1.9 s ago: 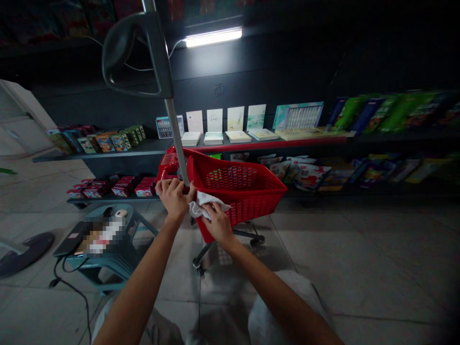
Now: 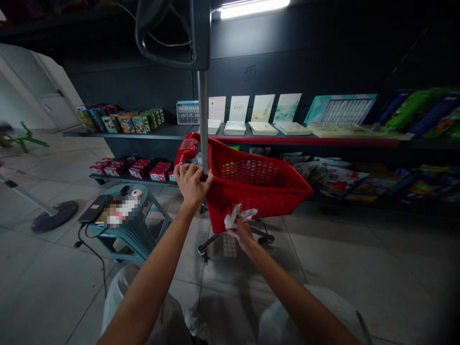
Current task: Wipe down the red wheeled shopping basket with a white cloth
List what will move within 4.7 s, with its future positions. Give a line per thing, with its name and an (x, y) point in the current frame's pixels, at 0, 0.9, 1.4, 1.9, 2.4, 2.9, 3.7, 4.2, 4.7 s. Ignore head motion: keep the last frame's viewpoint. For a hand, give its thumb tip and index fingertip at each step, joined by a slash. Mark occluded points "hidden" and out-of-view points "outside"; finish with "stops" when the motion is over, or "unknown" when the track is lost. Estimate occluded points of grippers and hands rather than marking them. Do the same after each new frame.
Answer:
red wheeled shopping basket: (243, 190) (246, 188) (245, 188) (245, 188) (242, 186) (234, 184) (224, 186) (219, 185) (215, 189)
white cloth: (238, 217) (270, 199) (256, 218) (248, 215) (306, 195) (283, 200) (287, 203) (292, 211) (250, 243)
left hand: (211, 171)/(206, 177) (208, 170)/(203, 176) (210, 170)/(204, 176) (208, 170)/(201, 176) (196, 166)/(192, 166) (222, 187)/(195, 181) (221, 192)/(197, 185) (213, 191)/(192, 184) (204, 191)/(187, 184)
right hand: (234, 218)/(233, 217) (268, 197)/(269, 196) (247, 221)/(251, 217) (257, 208)/(261, 207) (308, 203)/(310, 195) (288, 206)/(287, 202) (295, 211)/(293, 199) (283, 216)/(278, 209) (255, 249)/(254, 232)

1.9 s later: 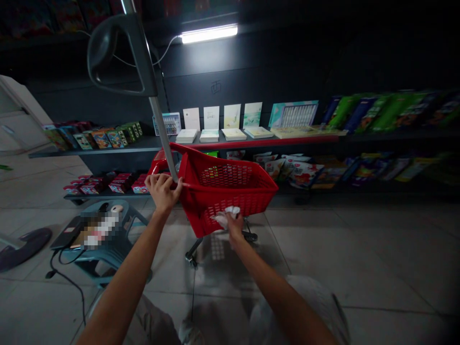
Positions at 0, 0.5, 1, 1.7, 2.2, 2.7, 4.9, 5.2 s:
red wheeled shopping basket: (216, 192) (213, 190) (208, 189) (201, 193) (196, 192) (193, 196) (211, 204) (220, 211)
white cloth: (226, 217) (268, 192) (251, 198) (254, 201) (262, 207) (226, 241) (259, 206) (260, 203)
left hand: (181, 180)/(176, 185) (170, 177)/(167, 178) (196, 194)/(173, 191) (198, 198)/(175, 195) (190, 198)/(171, 194) (182, 199)/(166, 194) unknown
right hand: (232, 209)/(236, 207) (270, 198)/(271, 191) (255, 203)/(254, 200) (261, 207)/(258, 197) (254, 212)/(251, 207) (232, 247)/(229, 231) (258, 207)/(257, 198) (254, 206)/(252, 199)

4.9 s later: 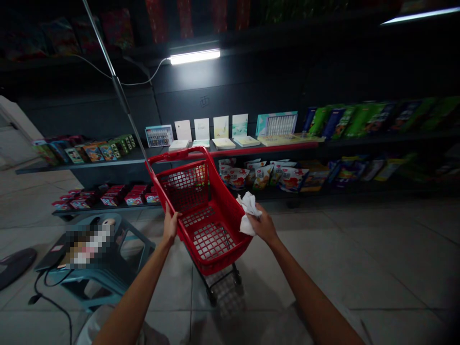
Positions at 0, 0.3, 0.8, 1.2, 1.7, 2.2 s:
red wheeled shopping basket: (203, 213) (211, 219) (215, 221) (214, 222) (213, 222) (216, 225)
white cloth: (248, 212) (249, 210) (248, 215) (247, 215) (250, 204) (203, 177)
right hand: (247, 213)/(246, 204) (244, 212)/(242, 205) (247, 215)/(248, 200) (244, 216)/(247, 198) (250, 209)/(256, 194) (210, 177)/(204, 169)

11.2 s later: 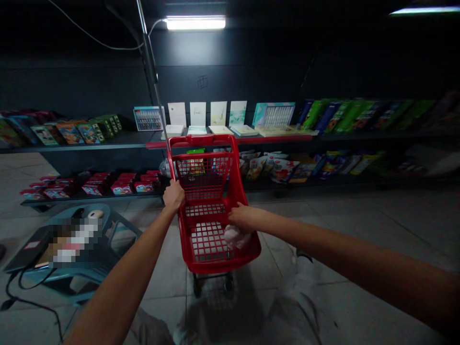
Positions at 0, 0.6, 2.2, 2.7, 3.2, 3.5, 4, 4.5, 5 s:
red wheeled shopping basket: (211, 211) (208, 213) (213, 201) (223, 200) (222, 196) (224, 193) (228, 191) (234, 189) (235, 189)
white cloth: (234, 237) (222, 244) (244, 184) (247, 183) (250, 182) (256, 177) (259, 177) (279, 185) (207, 225)
left hand: (178, 182)/(177, 185) (180, 177)/(180, 182) (182, 236)/(178, 247) (190, 230)/(186, 240) (192, 219)/(186, 232) (191, 217)/(187, 226) (212, 222)/(206, 229) (212, 208)/(205, 221) (214, 206)/(208, 217)
right hand: (237, 233)/(235, 229) (227, 239)/(231, 236) (247, 187)/(247, 185) unknown

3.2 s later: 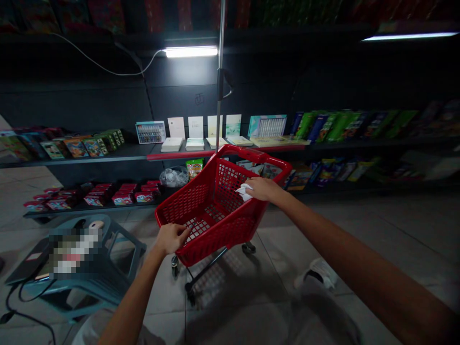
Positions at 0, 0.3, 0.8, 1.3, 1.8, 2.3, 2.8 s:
red wheeled shopping basket: (218, 205) (219, 202) (223, 201) (229, 199) (230, 198) (227, 197) (226, 195)
white cloth: (244, 192) (249, 186) (251, 187) (272, 194) (204, 234) (260, 200) hidden
left hand: (189, 228)/(183, 241) (188, 226)/(184, 235) (207, 230)/(203, 237) (208, 217)/(202, 230) (210, 215)/(205, 226) stops
right hand: (246, 188)/(246, 187) (253, 190)/(251, 179) (255, 196)/(253, 182) (266, 198)/(276, 191) (205, 237)/(203, 229) (259, 207)/(258, 199) unknown

